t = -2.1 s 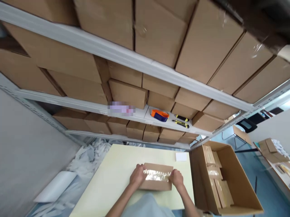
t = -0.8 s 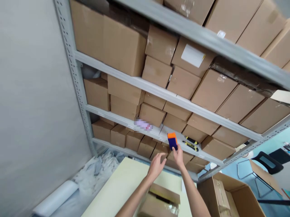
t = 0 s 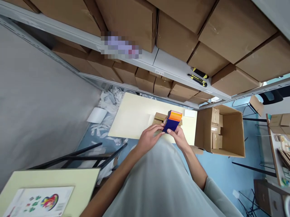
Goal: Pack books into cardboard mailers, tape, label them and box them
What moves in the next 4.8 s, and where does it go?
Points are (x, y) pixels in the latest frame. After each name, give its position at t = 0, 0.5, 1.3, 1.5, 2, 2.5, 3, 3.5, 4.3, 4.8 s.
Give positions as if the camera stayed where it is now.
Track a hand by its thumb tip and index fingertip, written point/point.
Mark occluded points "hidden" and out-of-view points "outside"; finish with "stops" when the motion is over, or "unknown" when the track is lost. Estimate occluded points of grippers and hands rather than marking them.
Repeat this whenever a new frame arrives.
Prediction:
orange and blue tape dispenser: (173, 122) (168, 129) (167, 139) (169, 140) (177, 125) (174, 123) (173, 123) (174, 125) (196, 131) (196, 132)
left hand: (164, 131)/(164, 130) (161, 124)/(162, 116) (162, 129)/(161, 132) (157, 128)/(156, 130) (149, 117)/(148, 118) (149, 118)/(148, 119) (153, 120)/(152, 120) (157, 120)/(156, 120) (159, 120)/(157, 119) (161, 120)/(159, 120)
right hand: (167, 129)/(164, 124) (165, 137)/(164, 129) (165, 145)/(165, 142) (169, 145)/(170, 146) (175, 129)/(180, 130) (172, 126)/(177, 128) (171, 126)/(177, 128) (172, 127)/(177, 130) (196, 134)/(198, 137) (196, 134)/(196, 136)

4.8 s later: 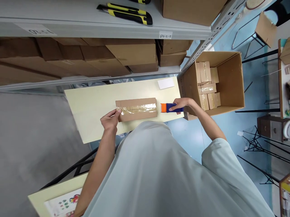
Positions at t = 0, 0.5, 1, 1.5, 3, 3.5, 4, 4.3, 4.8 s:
orange and blue tape dispenser: (171, 108) (169, 109) (168, 96) (33, 3) outside stops
yellow and black utility knife: (127, 14) (127, 14) (127, 14) (127, 14) (116, 7) (123, 21) (101, 111) (62, 152) (47, 176)
left hand: (121, 109)/(119, 110) (124, 110)/(121, 110) (122, 106)/(117, 98) (68, 59)/(30, 13) (77, 98)/(90, 97) (59, 95)/(75, 93) (10, 107)/(43, 105) outside/(7, 134) unknown
right hand: (169, 113)/(175, 112) (164, 112)/(170, 112) (166, 99)/(172, 99) (62, 31)/(71, 16) (119, 15)/(114, 0) (125, 25)/(126, 21) (73, 106)/(94, 104) (18, 164)/(63, 145) outside/(58, 163)

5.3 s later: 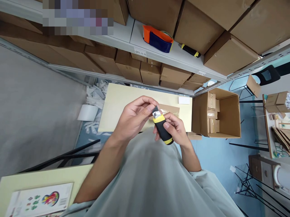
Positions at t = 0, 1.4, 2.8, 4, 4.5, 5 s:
yellow and black utility knife: (162, 127) (166, 125) (172, 108) (170, 115) stops
left hand: (155, 104)/(154, 107) (160, 104)/(157, 105) (167, 84)/(164, 89) (166, 91)/(165, 95) stops
right hand: (163, 124)/(161, 124) (167, 121)/(165, 123) (174, 101)/(170, 106) (173, 108)/(169, 112) stops

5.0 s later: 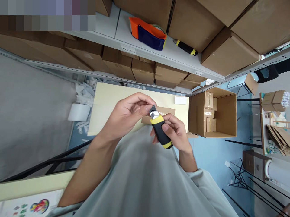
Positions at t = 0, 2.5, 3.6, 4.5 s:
small brown cardboard mailer: (162, 113) (157, 110) (154, 111) (157, 110)
yellow and black utility knife: (161, 130) (186, 60) stops
left hand: (153, 105)/(153, 105) (144, 105)/(142, 102) (147, 106)/(146, 103) (166, 110)/(165, 109)
right hand: (162, 125)/(158, 125) (174, 108)/(173, 102) (177, 109)/(178, 105) (180, 103)/(181, 104)

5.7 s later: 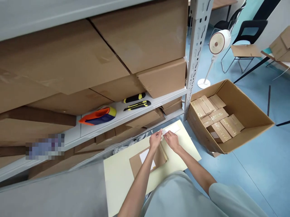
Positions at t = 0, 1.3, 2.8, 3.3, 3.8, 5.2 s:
white shipping label: (170, 130) (163, 135) hidden hidden (114, 187) (112, 178)
right hand: (164, 136)/(164, 136) (170, 133)/(166, 129) (151, 146)/(154, 142) unknown

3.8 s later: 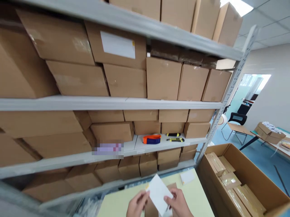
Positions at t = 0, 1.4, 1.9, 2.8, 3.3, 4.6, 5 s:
white shipping label: (159, 193) (167, 177) (162, 199) (161, 204) (154, 205) (166, 194) (168, 196)
left hand: (150, 190)/(149, 200) (162, 197)/(162, 199) (160, 201)/(162, 203) outside unknown
right hand: (162, 195)/(167, 199) (168, 187)/(170, 193) (162, 199)/(161, 201) (168, 207)/(170, 211) (160, 206)/(162, 210) (173, 193)/(172, 196) (172, 193)/(172, 199)

